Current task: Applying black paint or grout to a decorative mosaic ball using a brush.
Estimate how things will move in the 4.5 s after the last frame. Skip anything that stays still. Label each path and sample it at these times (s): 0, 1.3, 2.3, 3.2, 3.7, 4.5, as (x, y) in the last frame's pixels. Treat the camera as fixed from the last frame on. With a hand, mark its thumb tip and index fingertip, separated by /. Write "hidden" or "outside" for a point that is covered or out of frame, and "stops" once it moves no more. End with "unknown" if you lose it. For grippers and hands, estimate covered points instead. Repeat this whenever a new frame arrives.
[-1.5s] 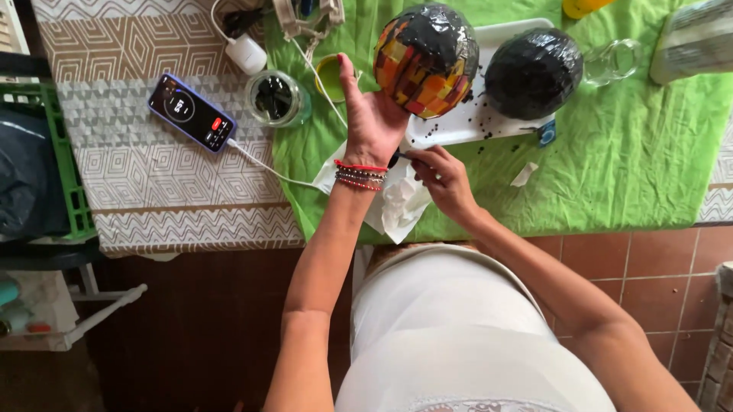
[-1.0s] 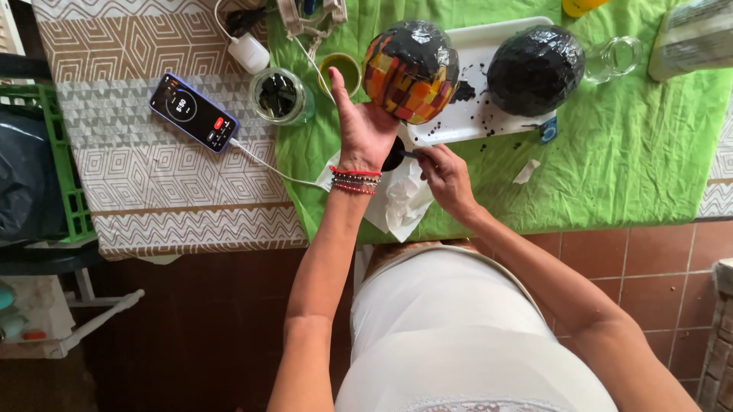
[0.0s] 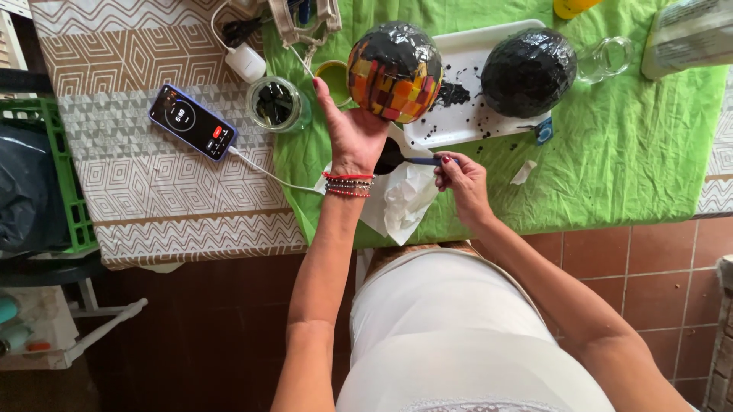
multicolored mosaic ball partly coated in black: (395, 72) (454, 76) (459, 66) (460, 69) stops
spoon with dark blue handle: (420, 161) (511, 83) (533, 91) (536, 92) (536, 91) (524, 98)
left hand: (318, 84)/(371, 68) (370, 79)/(426, 79) (372, 74)/(431, 73) (373, 77)/(429, 75) (374, 79)/(430, 77) (375, 81)/(423, 76)
right hand: (445, 161)/(436, 155) (549, 97)/(538, 85) (583, 110)/(571, 100) (584, 107)/(567, 100) (592, 105)/(577, 99) (562, 115)/(551, 104)

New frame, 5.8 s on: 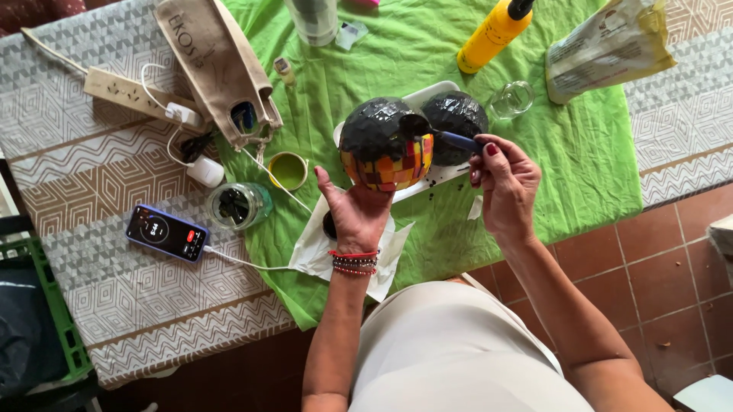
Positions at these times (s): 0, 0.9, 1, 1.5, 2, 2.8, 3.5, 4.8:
spoon with dark blue handle: (452, 137) (445, 135) (440, 139) (447, 153) (440, 155) (439, 166) (422, 157) (409, 171)
left hand: (317, 168)/(360, 157) (314, 167)/(365, 156) (317, 164)/(370, 156) (316, 164)/(373, 155) (311, 161)/(366, 153) (314, 161)/(365, 154) (315, 162)/(368, 145) (319, 170)/(366, 144)
right hand: (493, 147)/(483, 140) (484, 149)/(477, 140) (473, 153)/(467, 142) (478, 166)/(472, 155) (465, 171)/(462, 160) (462, 184)/(459, 172) (444, 180)/(440, 169) (429, 193)/(423, 188)

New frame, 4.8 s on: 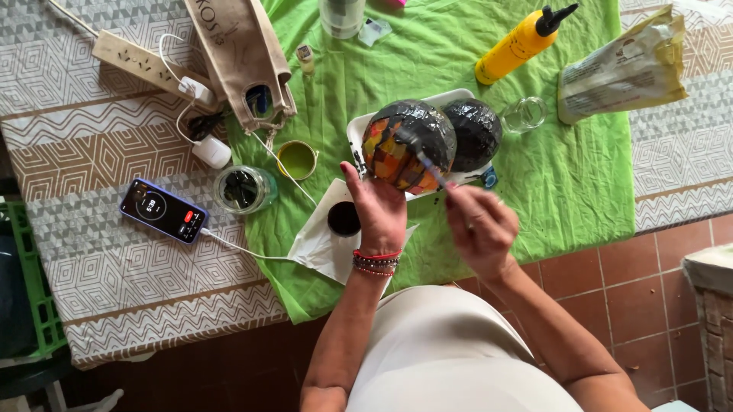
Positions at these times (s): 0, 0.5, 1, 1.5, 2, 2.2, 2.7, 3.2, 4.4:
multicolored mosaic ball partly coated in black: (409, 145) (408, 144) (409, 145) (410, 147) (408, 147) (409, 149) (408, 149) (413, 154) (359, 141)
spoon with dark blue handle: (433, 169) (424, 180) (439, 171) (443, 171) (449, 168) (459, 158) (442, 176) (472, 144) (371, 209)
left hand: (338, 160)/(386, 139) (340, 161)/(384, 139) (340, 158)/(385, 135) (339, 157)/(388, 135) (338, 160)/(385, 139) (338, 160)/(385, 138) (339, 163)/(382, 139) (342, 162)/(387, 142) (291, 152)/(339, 133)
right hand: (450, 194)/(446, 188) (441, 206)/(436, 199) (457, 201)/(454, 191) (458, 202)/(455, 193) (472, 188)/(468, 176) (488, 178)/(483, 164) (458, 194)/(457, 182) (497, 163)/(496, 149) (376, 215)/(371, 207)

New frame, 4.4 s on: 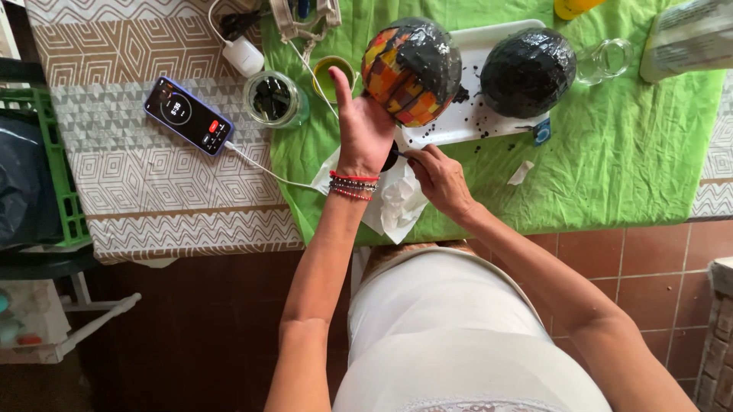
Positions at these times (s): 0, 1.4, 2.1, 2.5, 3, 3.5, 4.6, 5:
multicolored mosaic ball partly coated in black: (411, 71) (406, 71) (464, 88) (466, 88) (476, 90) stops
spoon with dark blue handle: (407, 156) (454, 157) (522, 81) (533, 95) (527, 63) (532, 108) (546, 81) (513, 111)
left hand: (332, 73)/(389, 57) (331, 70)/(387, 55) (387, 80)/(440, 63) (389, 81)/(439, 61) (396, 79)/(444, 58) (396, 78)/(441, 60) (398, 84)/(442, 63) (402, 84)/(437, 65)
right hand: (411, 163)/(407, 153) (485, 155)/(476, 150) (559, 98)/(551, 85) (558, 122)/(555, 107) (552, 86)/(546, 72) (557, 131)/(554, 114) (589, 99)/(579, 86) (528, 138)/(528, 119)

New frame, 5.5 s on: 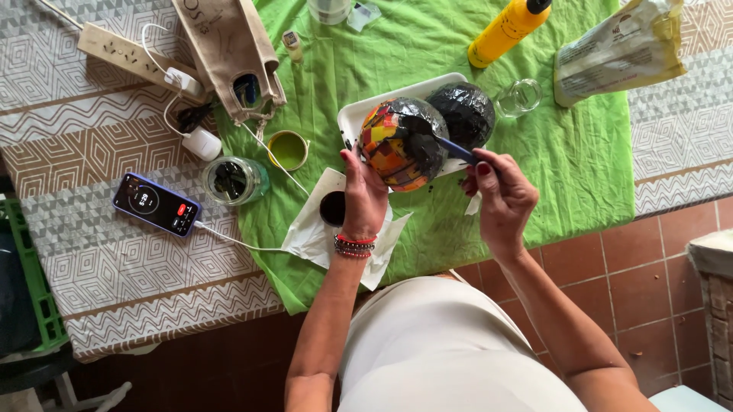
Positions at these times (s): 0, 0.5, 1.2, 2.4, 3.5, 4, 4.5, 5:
spoon with dark blue handle: (454, 149) (431, 165) (418, 172) (427, 161) (427, 167) (425, 159) (431, 167) (427, 169)
right hand: (484, 166)/(476, 153) (448, 185)/(446, 172) (434, 196)/(428, 186) (444, 177)/(442, 164) (444, 186)/(441, 174) (442, 176)/(440, 163) (447, 187)/(445, 174) (443, 188)/(442, 176)

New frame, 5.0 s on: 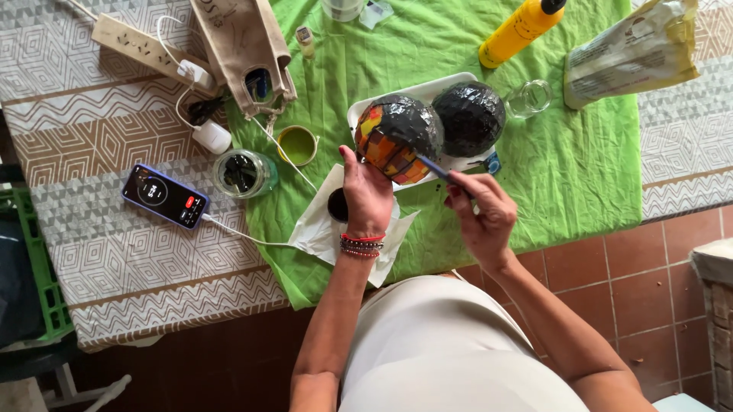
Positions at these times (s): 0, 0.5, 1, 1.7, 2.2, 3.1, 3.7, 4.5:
multicolored mosaic ball partly coated in black: (400, 138) (398, 139) (397, 141) (405, 149) (404, 153) (406, 156) (404, 155) (400, 151)
spoon with dark blue handle: (434, 167) (432, 169) (437, 171) (455, 139) (454, 152) (462, 140) (450, 138) (451, 166)
left hand: (340, 146)/(377, 127) (341, 147)/(377, 129) (340, 150)/(377, 131) (344, 157)/(371, 132) (344, 164)/(367, 136) (347, 166)/(365, 138) (346, 167)/(363, 138) (339, 160)/(365, 135)
right hand: (450, 187)/(448, 174) (449, 189)/(446, 178) (451, 190)/(449, 181) (486, 149)/(482, 140) (482, 161)/(477, 152) (499, 143)/(490, 137) (482, 141)/(477, 135) (472, 180)/(469, 167)

